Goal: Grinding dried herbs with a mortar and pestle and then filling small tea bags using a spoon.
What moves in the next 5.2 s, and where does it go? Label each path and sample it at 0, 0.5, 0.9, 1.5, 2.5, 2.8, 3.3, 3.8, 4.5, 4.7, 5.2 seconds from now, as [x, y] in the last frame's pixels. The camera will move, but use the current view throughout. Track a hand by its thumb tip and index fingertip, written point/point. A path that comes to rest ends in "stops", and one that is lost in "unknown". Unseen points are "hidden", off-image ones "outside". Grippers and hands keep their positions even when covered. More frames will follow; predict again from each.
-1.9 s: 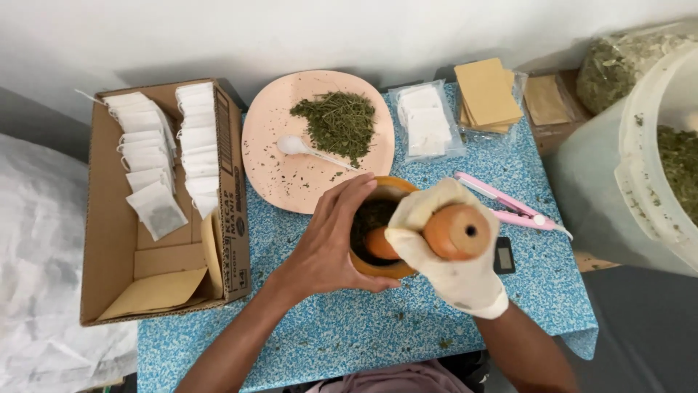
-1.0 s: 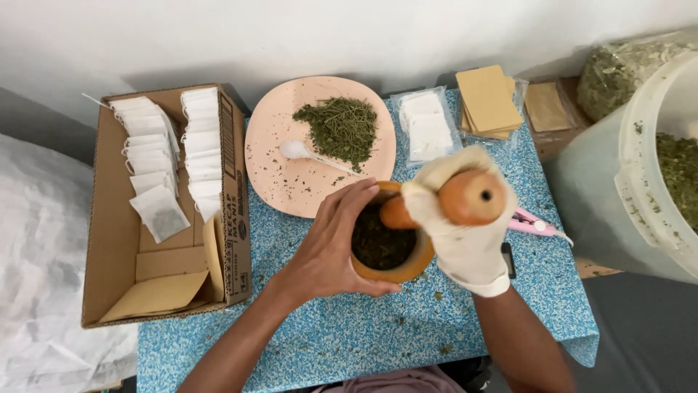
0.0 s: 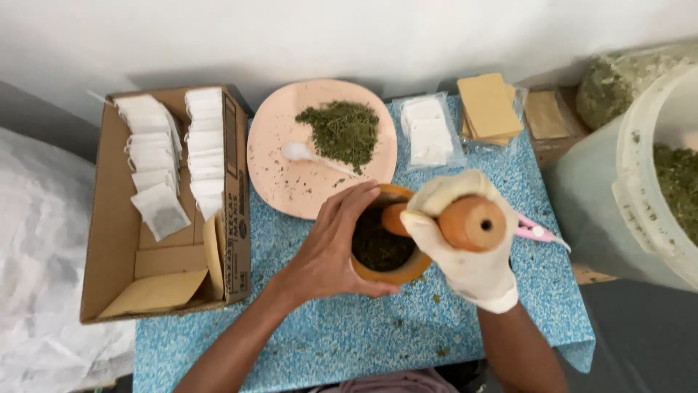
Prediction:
wooden mortar: [389, 236] [384, 236] [386, 234] [385, 244] [385, 240] [386, 241] [386, 241] [385, 242] [380, 250] [387, 239] [384, 239]
wooden pestle: [443, 222] [431, 234] [424, 226] [398, 217] [438, 237] [423, 231] [416, 240] [415, 222] [399, 222] [430, 233] [424, 236]
right hand: [394, 218]/[417, 209] [389, 233]/[406, 222] [392, 221]/[405, 220] [361, 221]/[376, 216] [401, 216]/[423, 215] [390, 216]/[411, 208] [380, 237]/[396, 227] [383, 214]/[398, 206] [360, 225]/[376, 213] [385, 231]/[404, 217] [384, 235]/[401, 226]

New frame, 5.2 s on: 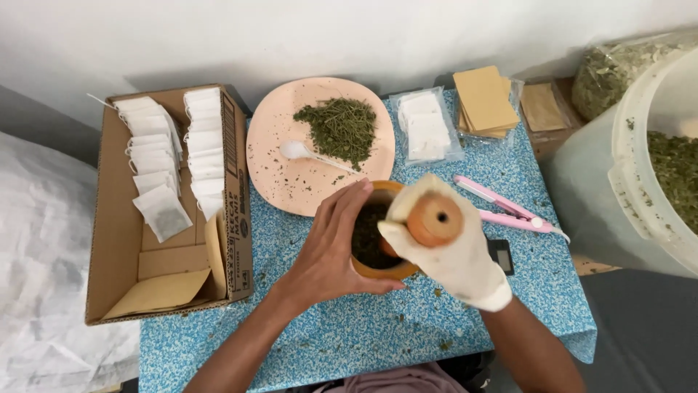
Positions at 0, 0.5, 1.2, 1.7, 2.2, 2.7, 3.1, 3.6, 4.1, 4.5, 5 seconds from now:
wooden mortar: [382, 233] [382, 233] [387, 238] [393, 243] [390, 268] stops
wooden pestle: [421, 227] [404, 233] [365, 202] [283, 179] [289, 194] [282, 196] [274, 190] [260, 176] [257, 186] [255, 195] [255, 195]
pink plate: [321, 146] [321, 146] [321, 146] [321, 146] [321, 146] [320, 148] [340, 159] [347, 159] [349, 163] [347, 166] [343, 172]
left hand: [399, 291]/[368, 188] [399, 291]/[363, 187] [376, 216]/[361, 188] [294, 179]/[293, 160] [304, 187]/[294, 182] [297, 188]/[291, 185] [292, 192]/[267, 173] [277, 173]/[254, 155] [275, 188]/[261, 163] [293, 207]/[299, 170] [337, 265]/[339, 204]
right hand: [381, 227]/[398, 217] [372, 232]/[387, 221] [402, 198]/[402, 131] [402, 208]/[393, 190] [407, 191]/[402, 181] [382, 173]/[391, 171] [401, 185]/[414, 183] [400, 185]/[414, 184] [409, 184]/[417, 183] [410, 186]/[420, 181] [414, 217]/[412, 206]

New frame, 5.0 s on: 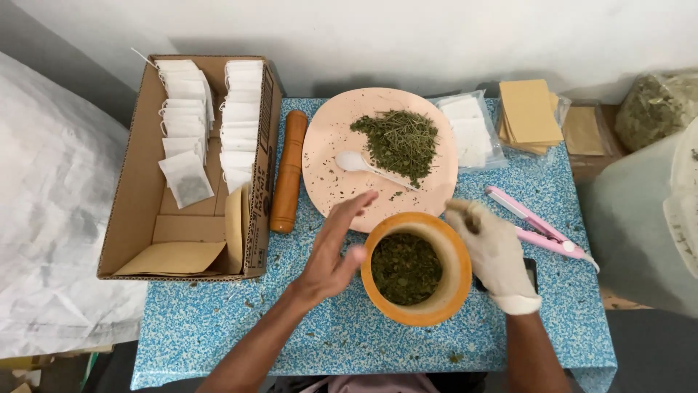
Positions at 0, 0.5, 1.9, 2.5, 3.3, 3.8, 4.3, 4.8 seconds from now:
wooden mortar: [414, 269] [412, 262] [371, 149] [355, 157] [356, 170] [354, 168] [353, 175] [356, 173]
pink plate: [380, 158] [380, 158] [397, 231] [395, 221] stops
white plastic spoon: [369, 168] [369, 168] [369, 168] [369, 168] [391, 232] [402, 222] [413, 208] [395, 207]
left hand: [363, 253]/[370, 192] [402, 333]/[370, 206] [388, 209]/[305, 105] [385, 200]/[326, 129] [384, 209]/[352, 149] [378, 207]/[343, 152] [375, 210]/[347, 160] [375, 207]/[359, 169]
right hand: [444, 217]/[442, 206] [419, 306]/[418, 235] [389, 292]/[413, 278] [352, 262]/[387, 233] [385, 220]/[409, 225] [394, 207]/[422, 222] [429, 203]/[443, 207] [415, 218]/[406, 192]

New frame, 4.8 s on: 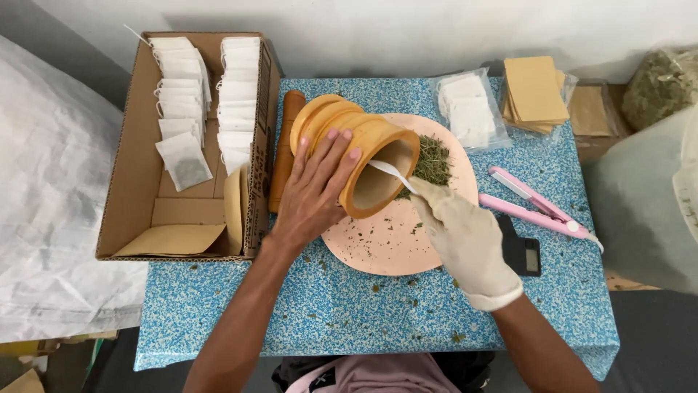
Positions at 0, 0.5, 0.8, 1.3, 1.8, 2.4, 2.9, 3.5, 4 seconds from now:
white plastic spoon: [397, 175] [383, 167] [398, 156] [388, 161] [389, 162] [375, 178] [382, 188] [386, 202] [397, 218]
left hand: [375, 191]/[359, 150] [373, 191]/[359, 150] [375, 191]/[356, 149] [375, 192]/[352, 146] [373, 192]/[352, 147] [373, 190]/[361, 151] [375, 197]/[373, 158] [372, 196]/[375, 162] [329, 186]/[371, 165]
right hand: [416, 201]/[407, 174] [404, 209]/[386, 161] [419, 189]/[406, 151] [410, 205]/[393, 167] [409, 198]/[396, 168] [397, 199]/[376, 184] [411, 219]/[401, 205] [409, 227]/[412, 235] [420, 242]/[405, 218]

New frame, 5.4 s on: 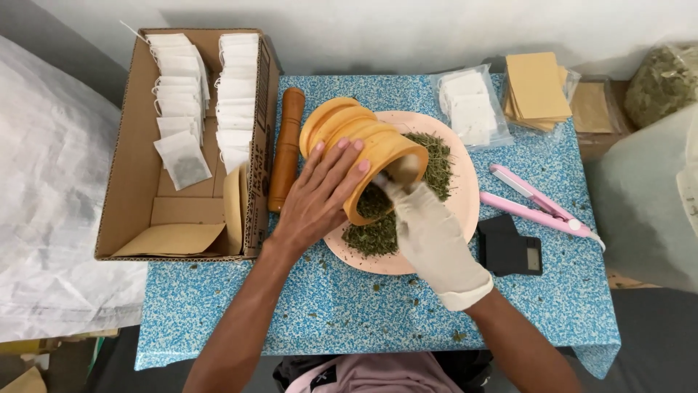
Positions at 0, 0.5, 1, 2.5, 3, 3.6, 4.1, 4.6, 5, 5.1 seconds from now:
white plastic spoon: [384, 183] [374, 196] [380, 209] [381, 192] [381, 207] [389, 220] [396, 189] [371, 198] [378, 209] [386, 217]
left hand: [372, 193]/[370, 162] [365, 190]/[371, 162] [362, 189]/[371, 161] [371, 204]/[374, 169] [362, 192]/[368, 163] [325, 180]/[361, 162] [348, 181]/[360, 163] [354, 180]/[371, 165] [368, 194]/[361, 159] [352, 182]/[356, 158]
right hand: [400, 209]/[389, 184] [394, 216]/[400, 226] [401, 234]/[390, 228] [399, 225]/[381, 186] [411, 239]/[384, 209] [415, 253]/[397, 222] [418, 228]/[406, 196] [384, 197]/[383, 192] [399, 230]/[420, 256] [409, 242]/[416, 249]

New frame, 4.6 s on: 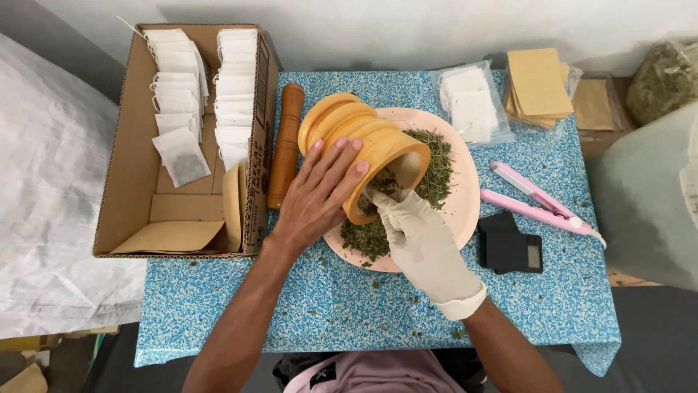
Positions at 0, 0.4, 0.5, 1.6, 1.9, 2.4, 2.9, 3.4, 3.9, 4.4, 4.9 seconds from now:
white plastic spoon: [372, 195] [379, 207] [387, 215] [384, 201] [399, 218] [396, 192] [417, 213] [392, 198] [389, 178] [406, 213] [412, 198]
left hand: [354, 178]/[372, 162] [369, 192]/[362, 156] [353, 179]/[357, 156] [368, 188]/[368, 162] [345, 175]/[359, 161] [350, 182]/[358, 163] [352, 178]/[357, 163] [373, 196]/[355, 162] [367, 188]/[362, 162] [329, 177]/[363, 167] [334, 176]/[363, 167]
right hand: [385, 195]/[383, 190] [400, 228]/[421, 254] [410, 240]/[417, 247] [412, 237]/[391, 206] [440, 256]/[409, 220] [432, 224]/[395, 184] [443, 248]/[426, 215] [416, 230]/[403, 204] [406, 207]/[396, 184] [433, 238]/[411, 213] [435, 229]/[418, 199]

